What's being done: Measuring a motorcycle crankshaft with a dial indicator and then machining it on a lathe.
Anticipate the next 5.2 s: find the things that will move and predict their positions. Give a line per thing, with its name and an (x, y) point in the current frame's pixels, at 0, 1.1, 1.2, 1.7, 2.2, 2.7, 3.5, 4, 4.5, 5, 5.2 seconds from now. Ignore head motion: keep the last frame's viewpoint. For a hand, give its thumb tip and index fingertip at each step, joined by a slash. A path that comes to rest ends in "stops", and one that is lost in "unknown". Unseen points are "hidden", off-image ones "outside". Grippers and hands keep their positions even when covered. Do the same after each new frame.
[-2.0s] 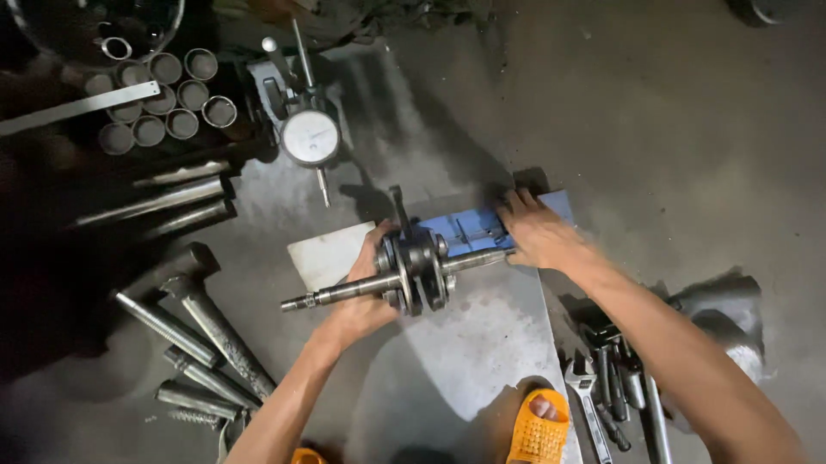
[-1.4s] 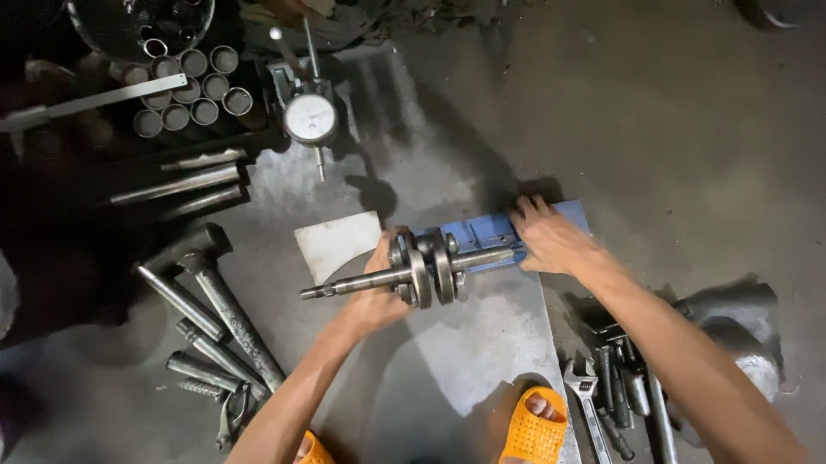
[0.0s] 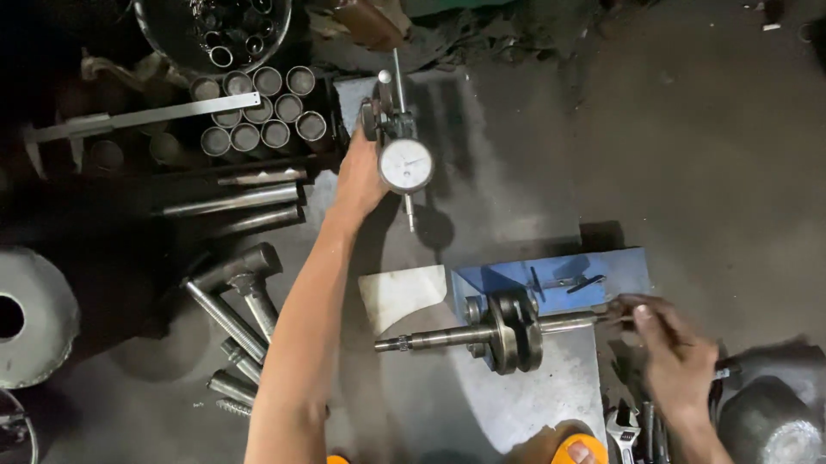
dial indicator on magnetic stand: (405, 165) (383, 267) (383, 264) (377, 266) (379, 273) (380, 275) (381, 273) (382, 273) (385, 269) (385, 262) (385, 262)
left hand: (406, 157)/(381, 103) (358, 252)/(350, 198) (366, 248)/(349, 226) (343, 237)/(352, 238) (395, 224)/(399, 234) (395, 225)/(399, 234) (359, 254)/(381, 249) (388, 221)/(395, 231) (378, 219)/(397, 229) (400, 328)/(383, 283) (395, 328)/(379, 279)
right hand: (635, 314)/(625, 302) (587, 307)/(582, 293) (589, 309)/(587, 292) (479, 387)/(472, 316) (429, 441)/(413, 424) (426, 437)/(415, 420) (432, 432)/(422, 419) (428, 438)/(422, 425) (429, 434)/(423, 422) (509, 413)/(501, 396) (650, 320)/(652, 303)

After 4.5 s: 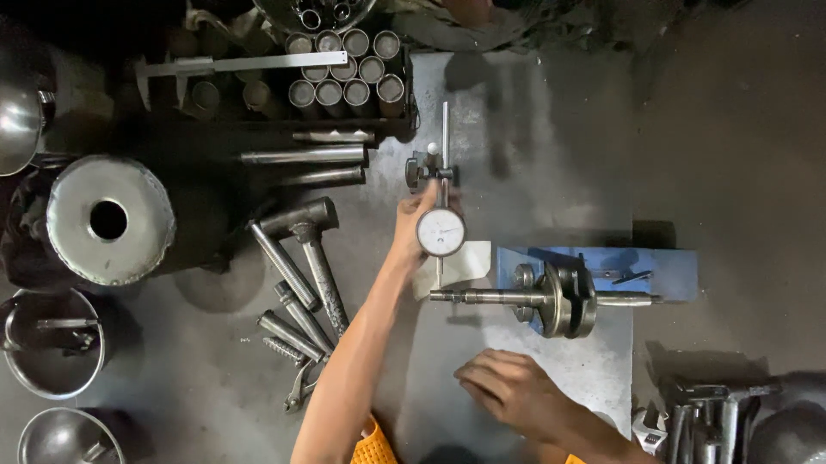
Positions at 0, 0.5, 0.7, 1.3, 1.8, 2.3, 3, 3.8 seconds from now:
steel crankshaft with connecting rod: (567, 299) (567, 299) (567, 299) (563, 292) (567, 293) (564, 291) (555, 293) (542, 288)
dial indicator on magnetic stand: (440, 231) (440, 225) (440, 225) (440, 225) (440, 225) (440, 225) (418, 224) (395, 220)
left hand: (438, 185)/(454, 197) (439, 297)/(429, 251) (436, 294)/(429, 244) (522, 344)/(496, 290) (542, 329)/(517, 276) (530, 327)/(511, 278) (422, 200)/(415, 180) (399, 202)/(412, 205)
right hand: (467, 388)/(462, 375) (552, 373)/(546, 356) (705, 306)/(707, 291) (635, 291)/(626, 295) (641, 302)/(633, 268) (631, 302)/(627, 290) (653, 279)/(627, 274) (613, 303)/(610, 284)

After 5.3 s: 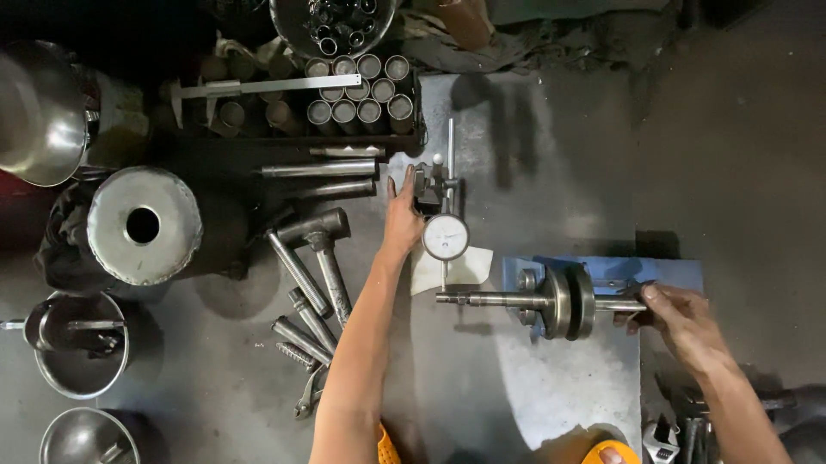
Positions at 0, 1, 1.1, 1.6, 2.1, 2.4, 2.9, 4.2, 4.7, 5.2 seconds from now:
left hand: (417, 211)/(412, 163) (429, 205)/(421, 165) (421, 207)/(416, 163) (488, 328)/(468, 283) (539, 338)/(515, 282) (541, 338)/(517, 281) (541, 338)/(517, 282) (542, 337)/(518, 284) (541, 336)/(513, 282) (542, 337)/(523, 287)
right hand: (641, 292)/(627, 302) (642, 297)/(629, 285) (644, 297)/(630, 294) (635, 304)/(622, 290) (631, 313)/(627, 306) (629, 322)/(628, 293) (633, 304)/(631, 301) (628, 320)/(629, 297) (628, 317)/(629, 301) (626, 314)/(625, 305)

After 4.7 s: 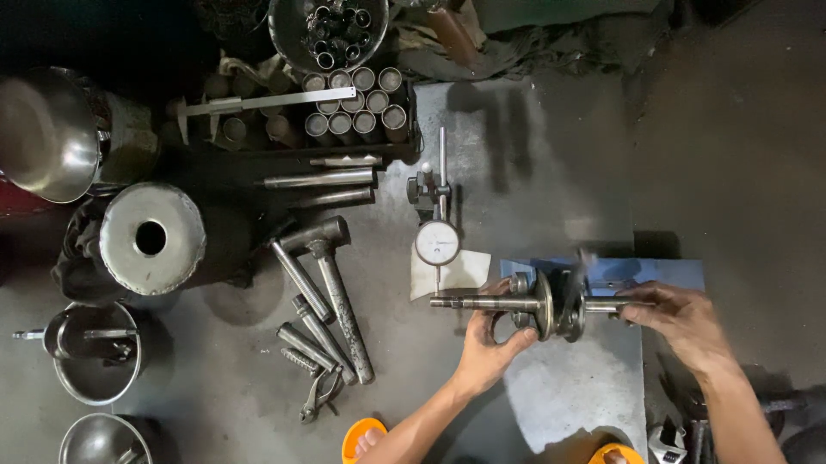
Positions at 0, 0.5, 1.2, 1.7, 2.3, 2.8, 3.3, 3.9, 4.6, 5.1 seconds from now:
steel crankshaft with connecting rod: (559, 304) (558, 303) (597, 362) outside outside outside outside (573, 322) (552, 301) (556, 305)
left hand: (536, 335)/(508, 282) (535, 336)/(517, 287) (513, 334)/(537, 316) outside outside outside outside/(784, 437) (499, 322)/(501, 302) (494, 308)/(495, 294) (530, 333)/(507, 284)
right hand: (625, 315)/(626, 299) (624, 312)/(624, 304) (691, 398)/(684, 384) outside/(739, 435) outside outside outside (649, 349)/(646, 313) (613, 314)/(606, 287) (639, 299)/(629, 310)

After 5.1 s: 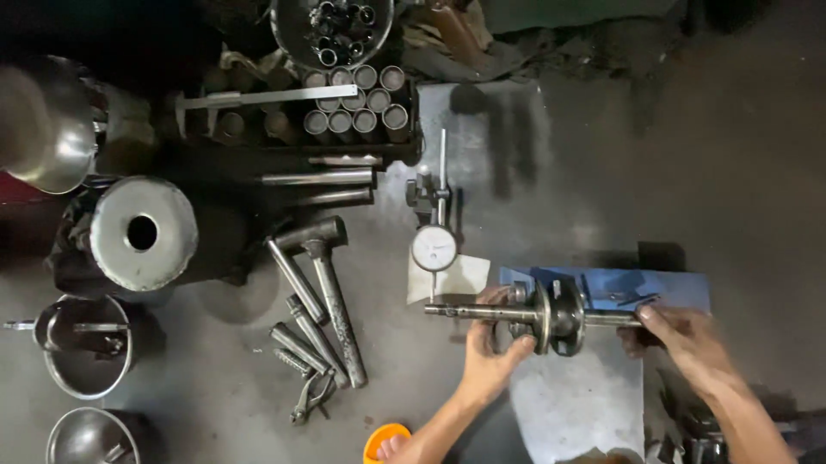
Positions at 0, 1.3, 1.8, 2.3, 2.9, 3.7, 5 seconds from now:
left hand: (529, 343)/(508, 292) (534, 343)/(515, 295) (533, 342)/(511, 296) (535, 342)/(515, 294) (537, 343)/(514, 294) (519, 343)/(503, 301) (429, 223)/(408, 178)
right hand: (642, 313)/(632, 323) (637, 329)/(639, 327) (632, 322)/(624, 326) (626, 338)/(626, 311) (637, 323)/(637, 318) (635, 336)/(634, 315) (643, 299)/(625, 323)

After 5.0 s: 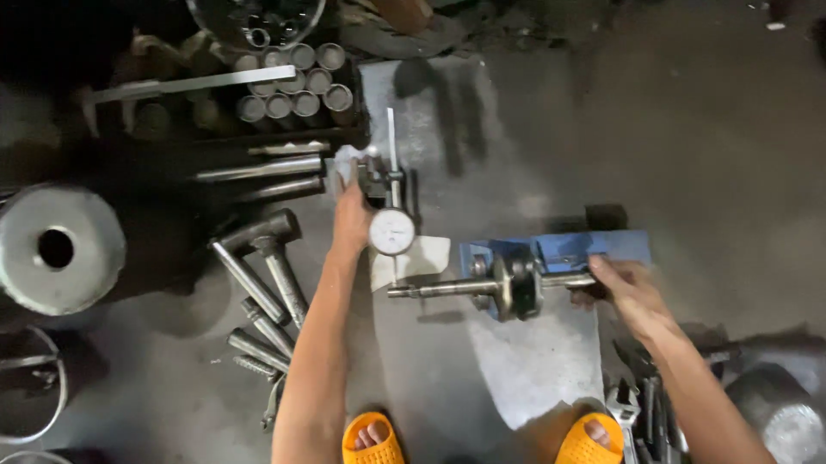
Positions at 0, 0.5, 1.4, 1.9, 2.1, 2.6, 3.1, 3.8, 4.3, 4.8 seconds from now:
steel crankshaft with connecting rod: (516, 282) (502, 277) (503, 275) (505, 273) (507, 274) (507, 274) (508, 275) (500, 278) (682, 352) (488, 434)
left hand: (383, 206)/(356, 160) (474, 309)/(453, 266) (480, 294)/(464, 259) (482, 295)/(464, 260) (485, 296)/(467, 260) (485, 297)/(465, 261) (486, 297)/(465, 261) (447, 292)/(451, 296) outside/(825, 273) (411, 400)/(436, 369)
right hand: (592, 258)/(578, 282) (570, 277)/(565, 276) (571, 281)/(565, 268) (576, 265)/(568, 276) (575, 276)/(569, 269) (585, 260)/(568, 267) (572, 284)/(570, 269) (550, 273)/(564, 239) (796, 316)/(641, 289) (745, 396)/(530, 314)

